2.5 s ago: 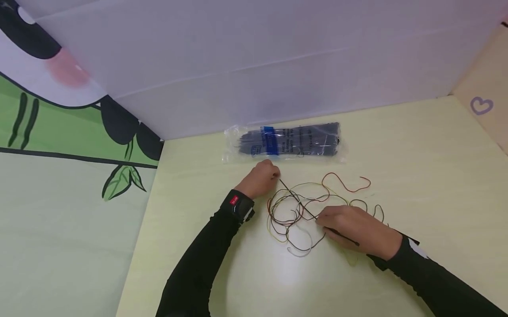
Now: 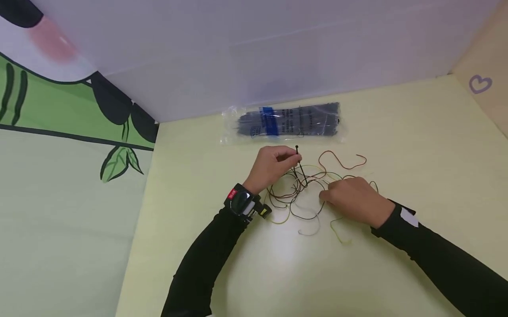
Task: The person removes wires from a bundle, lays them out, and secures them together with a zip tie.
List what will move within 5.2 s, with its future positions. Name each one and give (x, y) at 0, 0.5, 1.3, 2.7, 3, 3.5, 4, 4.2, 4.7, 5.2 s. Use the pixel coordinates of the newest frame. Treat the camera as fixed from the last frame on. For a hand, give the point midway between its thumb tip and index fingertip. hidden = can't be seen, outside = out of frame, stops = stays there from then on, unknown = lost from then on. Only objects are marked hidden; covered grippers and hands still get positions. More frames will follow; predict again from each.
right hand: (325, 201) (326, 212) (316, 200) (299, 172) (299, 173) (301, 173) (303, 174) (302, 175) (303, 171) (300, 173)

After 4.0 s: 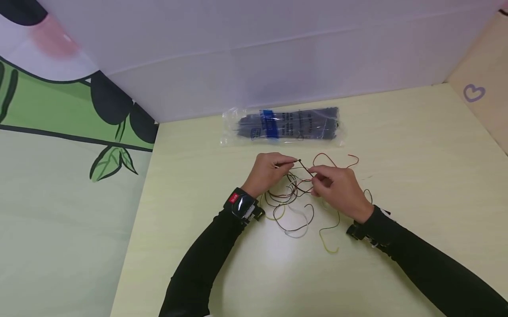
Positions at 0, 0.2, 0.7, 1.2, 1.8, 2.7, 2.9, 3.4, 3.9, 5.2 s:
bundle of thin colored wires: (297, 188) (297, 188) (297, 188) (297, 188) (297, 188) (297, 188) (297, 188) (297, 188) (297, 188) (308, 189)
left hand: (288, 163) (288, 164) (285, 163) (287, 164) (288, 166) (294, 170) (294, 169) (294, 168) (290, 170) (292, 172)
right hand: (303, 176) (303, 177) (303, 173) (300, 176) (299, 175) (310, 162) (317, 158) (328, 153) (330, 151) (343, 182)

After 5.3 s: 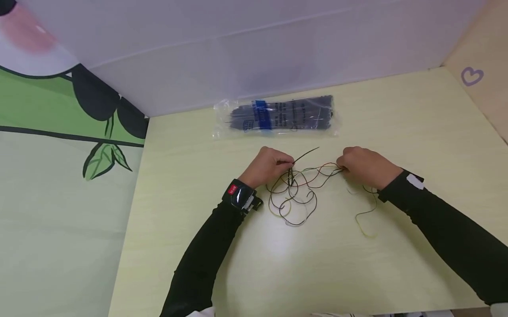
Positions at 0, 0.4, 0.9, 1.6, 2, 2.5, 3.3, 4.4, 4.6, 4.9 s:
bundle of thin colored wires: (302, 182) (303, 181) (305, 179) (302, 178) (303, 177) (303, 178) (301, 177) (288, 173) (288, 171) (286, 168)
black zip tie: (297, 160) (300, 157) (304, 154) (306, 157) (313, 151) (319, 148) (329, 143) (341, 154) (297, 224) (300, 210)
left hand: (287, 166) (289, 163) (292, 162) (291, 164) (289, 168) (286, 172) (276, 172) (274, 169) (272, 168) (267, 170)
right hand: (337, 173) (337, 174) (335, 174) (302, 156) (313, 145) (320, 142) (330, 136) (282, 169) (279, 174) (287, 174)

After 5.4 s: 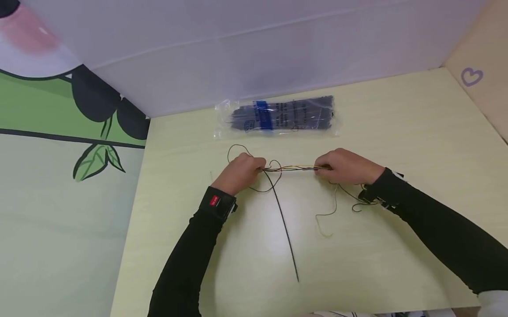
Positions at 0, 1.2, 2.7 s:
black zip tie: (283, 220) (290, 212) (281, 226)
right hand: (312, 176) (333, 155) (288, 166)

